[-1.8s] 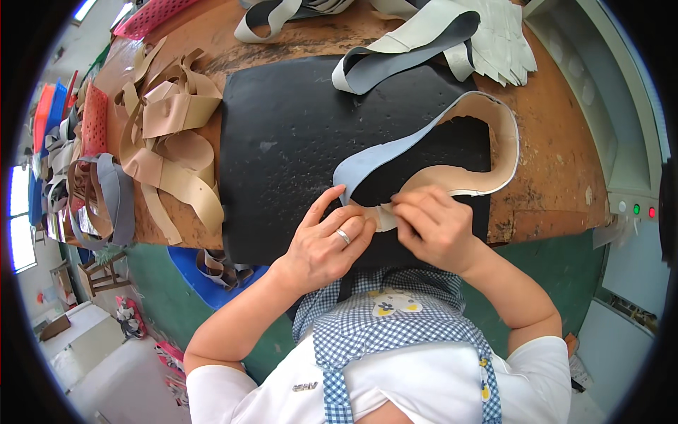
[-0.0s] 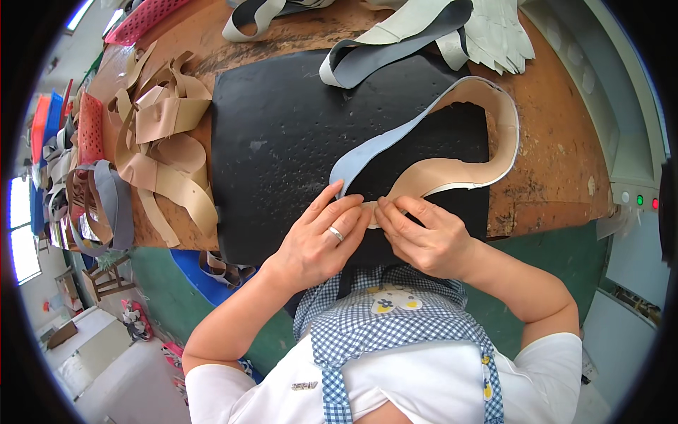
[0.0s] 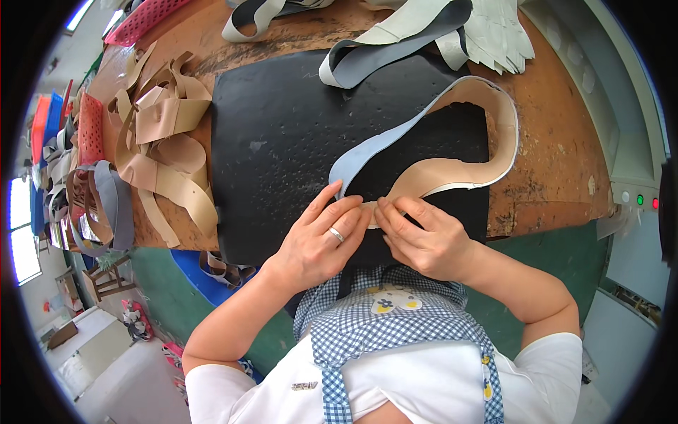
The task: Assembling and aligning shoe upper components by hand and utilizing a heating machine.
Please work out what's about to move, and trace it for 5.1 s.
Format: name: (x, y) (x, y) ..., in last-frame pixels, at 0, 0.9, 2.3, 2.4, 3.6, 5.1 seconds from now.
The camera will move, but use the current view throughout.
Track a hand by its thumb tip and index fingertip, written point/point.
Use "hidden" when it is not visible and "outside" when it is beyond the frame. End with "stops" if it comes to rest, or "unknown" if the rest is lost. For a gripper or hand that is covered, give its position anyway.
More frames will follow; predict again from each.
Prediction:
blue and tan shoe upper: (440, 172) (433, 173) (398, 299) (367, 304) (95, 200) (95, 200)
grey and white shoe upper: (392, 42) (392, 42) (392, 42) (392, 42) (392, 42) (317, 101)
left hand: (354, 234)/(367, 213) (343, 235)/(359, 215) (331, 154)/(314, 148) (262, 165)/(254, 158) (281, 54)/(276, 43) (233, 133)/(242, 103)
right hand: (396, 233)/(383, 212) (407, 260)/(390, 243) (341, 134)/(358, 143) (319, 125)/(326, 132) (393, 133)/(386, 131) (419, 139)/(402, 123)

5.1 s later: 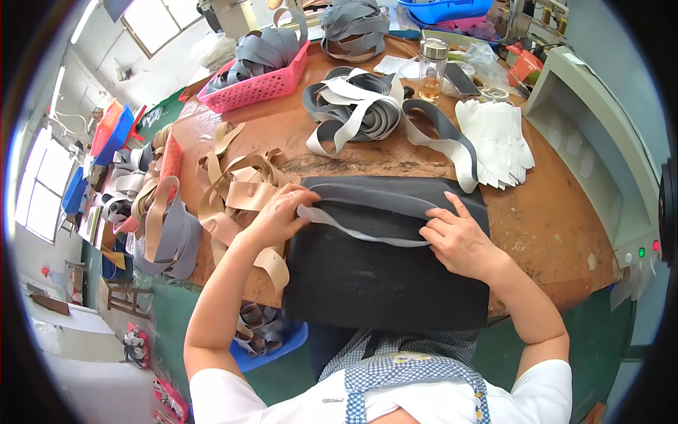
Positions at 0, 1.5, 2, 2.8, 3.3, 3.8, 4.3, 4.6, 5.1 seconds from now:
grey and white shoe upper: (371, 212) (360, 179) stops
grey and white shoe upper: (443, 140) (419, 136) stops
white notched reinforcement piece: hidden hidden (487, 145) (476, 111) (560, 43) (495, 234) (551, 203) (552, 237) (457, 167)
left hand: (305, 223)/(316, 203) (426, 181)/(418, 176) (479, 198)/(477, 178) (484, 202)/(472, 170) (486, 192)/(474, 164) (485, 219)/(482, 201) (513, 214)/(516, 193) (523, 224)/(523, 211) (383, 142)/(390, 151)
right hand: (438, 243)/(427, 232) (477, 179)/(480, 176) (475, 177)/(474, 175) (498, 118)/(498, 120) (585, 54)/(583, 63) (501, 246)/(491, 228) (545, 213)/(541, 205) (538, 219)/(537, 210) (575, 242)/(574, 244)

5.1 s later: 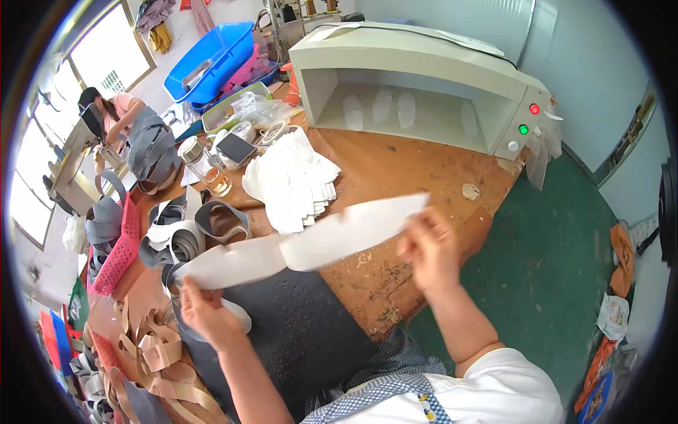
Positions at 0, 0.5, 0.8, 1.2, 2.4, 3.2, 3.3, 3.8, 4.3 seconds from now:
white notched reinforcement piece: (233, 263) (354, 237) (386, 232) (376, 237) stops
white notched reinforcement piece: (355, 230) (438, 95) (439, 90) (439, 90) hidden (422, 114) stops
white notched reinforcement piece: hidden hidden hidden hidden (347, 159) (270, 381) (269, 378) (240, 373) (276, 341)
left hand: (184, 278)/(193, 280) (315, 235)/(319, 226) (356, 238)/(350, 229) (340, 262)/(315, 237) (324, 315)/(289, 291) (242, 377)/(245, 369) (234, 379)/(239, 370) (215, 378)/(216, 367) (225, 317)/(208, 305)
right hand: (411, 218)/(410, 222) (440, 112)/(442, 112) (441, 108)/(440, 105) (431, 111)/(433, 101) (360, 137)/(353, 120) (290, 390)/(282, 379) (292, 381)/(285, 372) (279, 344)/(264, 322) (276, 335)/(270, 332)

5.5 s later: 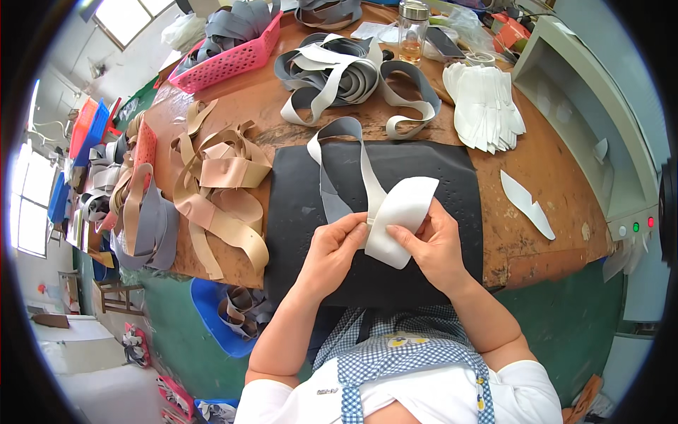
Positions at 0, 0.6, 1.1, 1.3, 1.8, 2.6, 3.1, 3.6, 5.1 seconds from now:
grey and white shoe upper: (347, 180) (342, 177) (347, 175) (345, 176) (341, 175) (337, 182) (337, 186) (345, 183) (391, 186)
white notched reinforcement piece: (400, 219) (389, 222) (365, 219) (363, 220) (359, 222) (352, 236) (351, 241) (352, 235) (382, 232)
left hand: (366, 228)/(374, 220) (364, 234)/(368, 224) (345, 237)/(346, 226) (343, 240)/(344, 228) (342, 242)/(344, 230) (351, 253)/(347, 234) (356, 254)/(347, 238) (337, 261)/(337, 235) (390, 237)/(384, 221)
right hand: (391, 229)/(397, 201) (381, 230)/(386, 203) (373, 220)/(374, 210) (371, 219)/(372, 211) (368, 217)/(370, 209) (357, 221)/(361, 206) (363, 209)/(364, 200) (375, 231)/(361, 186) (388, 261)/(383, 241)

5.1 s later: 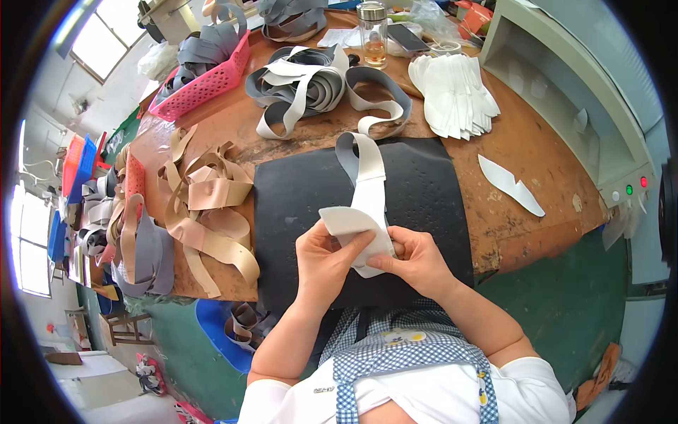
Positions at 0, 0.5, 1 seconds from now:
white notched reinforcement piece: (362, 231) (367, 233) (375, 244)
right hand: (371, 259)/(366, 241) (377, 266)/(371, 253) (388, 269)/(381, 260)

